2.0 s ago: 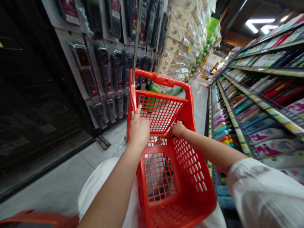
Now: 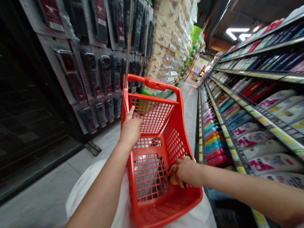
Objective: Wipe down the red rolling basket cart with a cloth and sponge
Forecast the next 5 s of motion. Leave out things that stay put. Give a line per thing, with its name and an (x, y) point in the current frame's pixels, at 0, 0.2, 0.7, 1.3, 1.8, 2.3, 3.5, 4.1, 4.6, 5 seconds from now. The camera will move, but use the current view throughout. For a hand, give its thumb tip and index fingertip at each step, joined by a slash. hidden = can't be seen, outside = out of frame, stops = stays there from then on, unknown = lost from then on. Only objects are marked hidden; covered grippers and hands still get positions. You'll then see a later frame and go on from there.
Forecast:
red rolling basket cart: (157, 152) (157, 150) (156, 151) (156, 148) (154, 147) (154, 148) (154, 149) (153, 150) (150, 151) (150, 152)
yellow and gray cleaning cloth: (176, 175) (172, 135) (172, 133) (174, 193) (191, 192) (173, 136) (173, 183) (156, 141) (134, 149) (147, 141)
left hand: (137, 126)/(146, 125) (137, 125)/(146, 124) (135, 126)/(143, 124) (137, 127)/(146, 120) (136, 127)/(143, 118) (135, 128)/(143, 121) (136, 126)/(144, 122) (133, 127)/(143, 125) stops
right hand: (180, 179)/(181, 179) (175, 139)/(175, 140) (177, 138)/(175, 138) (175, 194)/(171, 196) (186, 195)/(179, 193) (174, 148)/(169, 139) (178, 194)/(173, 197) (155, 143)/(155, 140) (131, 160)/(128, 150) (142, 147)/(145, 140)

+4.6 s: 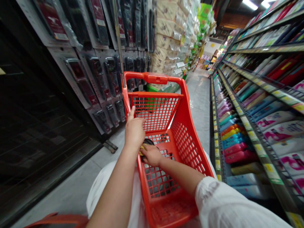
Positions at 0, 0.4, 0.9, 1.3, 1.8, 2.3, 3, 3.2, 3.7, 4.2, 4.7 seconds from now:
red rolling basket cart: (161, 149) (161, 150) (164, 149) (167, 148) (165, 144) (163, 145) (174, 144) (171, 137) (161, 123) (163, 126) (157, 117)
yellow and gray cleaning cloth: (146, 146) (158, 138) (156, 166) (170, 180) (182, 124) (186, 123) (191, 122) (188, 127) (175, 135) (174, 156) (165, 117)
left hand: (140, 126)/(150, 123) (140, 126)/(150, 123) (142, 127)/(152, 122) (144, 125)/(152, 116) (142, 125)/(150, 119) (140, 120)/(148, 119) (178, 176)/(176, 169) (173, 166)/(169, 165) (159, 148)/(153, 156) (155, 157)/(149, 166) (155, 130)/(148, 140)
right hand: (144, 156)/(141, 147) (153, 144)/(156, 137) (160, 185)/(150, 169) (179, 193)/(172, 187) (184, 126)/(184, 127) unknown

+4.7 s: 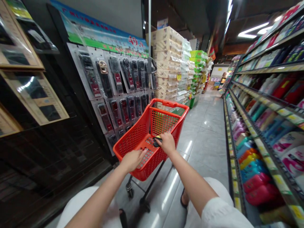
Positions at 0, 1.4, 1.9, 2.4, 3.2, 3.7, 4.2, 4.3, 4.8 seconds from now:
red rolling basket cart: (150, 141) (145, 143) (142, 142) (146, 142) (161, 137) (165, 135) stops
yellow and gray cleaning cloth: (158, 141) (172, 127) (186, 111) (192, 112) (202, 130) (193, 129) (199, 131) (198, 132) (185, 139)
left hand: (145, 152)/(141, 161) (158, 143)/(155, 150) (159, 143)/(155, 151) (161, 143)/(160, 148) (178, 139)/(175, 146) (182, 137)/(179, 144) (176, 130)/(180, 142) stops
right hand: (155, 140)/(159, 140) (176, 129)/(171, 125) (186, 114)/(186, 111) (186, 112)/(188, 112) (197, 132)/(204, 127) (193, 137)/(189, 126) (197, 137)/(198, 128) (198, 137)/(198, 129) (187, 141)/(184, 135)

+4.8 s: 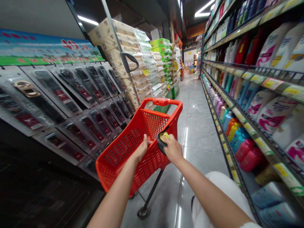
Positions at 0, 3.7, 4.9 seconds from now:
yellow and gray cleaning cloth: (163, 140) (169, 136) (148, 157)
left hand: (146, 134)/(159, 148) (151, 141)/(156, 147) unknown
right hand: (166, 142)/(162, 136) (166, 130)/(167, 127) (148, 164)/(143, 155)

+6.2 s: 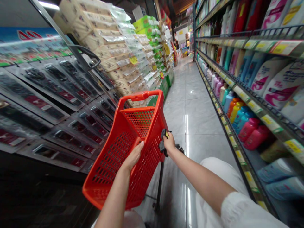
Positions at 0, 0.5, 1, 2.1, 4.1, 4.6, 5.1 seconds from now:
red rolling basket cart: (131, 150) (130, 151) (130, 148) (134, 144) hidden hidden (132, 144)
yellow and gray cleaning cloth: (164, 139) (161, 131) (161, 140) (165, 149) (155, 152) (159, 141) (156, 140)
left hand: (145, 142)/(150, 140) (146, 141)/(152, 140) (147, 137)/(153, 137) (148, 135)/(153, 136) unknown
right hand: (164, 134)/(163, 131) (160, 130)/(160, 123) (161, 137)/(161, 134) (165, 143)/(166, 142) (156, 156)/(156, 149) (157, 137)/(155, 130) (152, 142)/(162, 135)

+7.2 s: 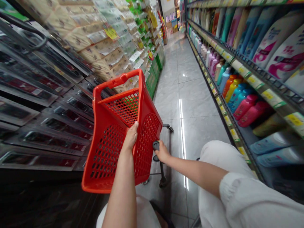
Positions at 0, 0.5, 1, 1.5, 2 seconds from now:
yellow and gray cleaning cloth: (156, 150) (154, 161) (146, 151) (138, 136) (139, 118)
left hand: (139, 121)/(144, 122) (141, 117)/(145, 121) (132, 138)/(145, 141) (134, 137)/(143, 136) (131, 135)/(145, 133)
right hand: (158, 152)/(158, 143) (153, 162)/(152, 152) (146, 153)/(144, 140) (139, 136)/(135, 125) (139, 118)/(134, 115)

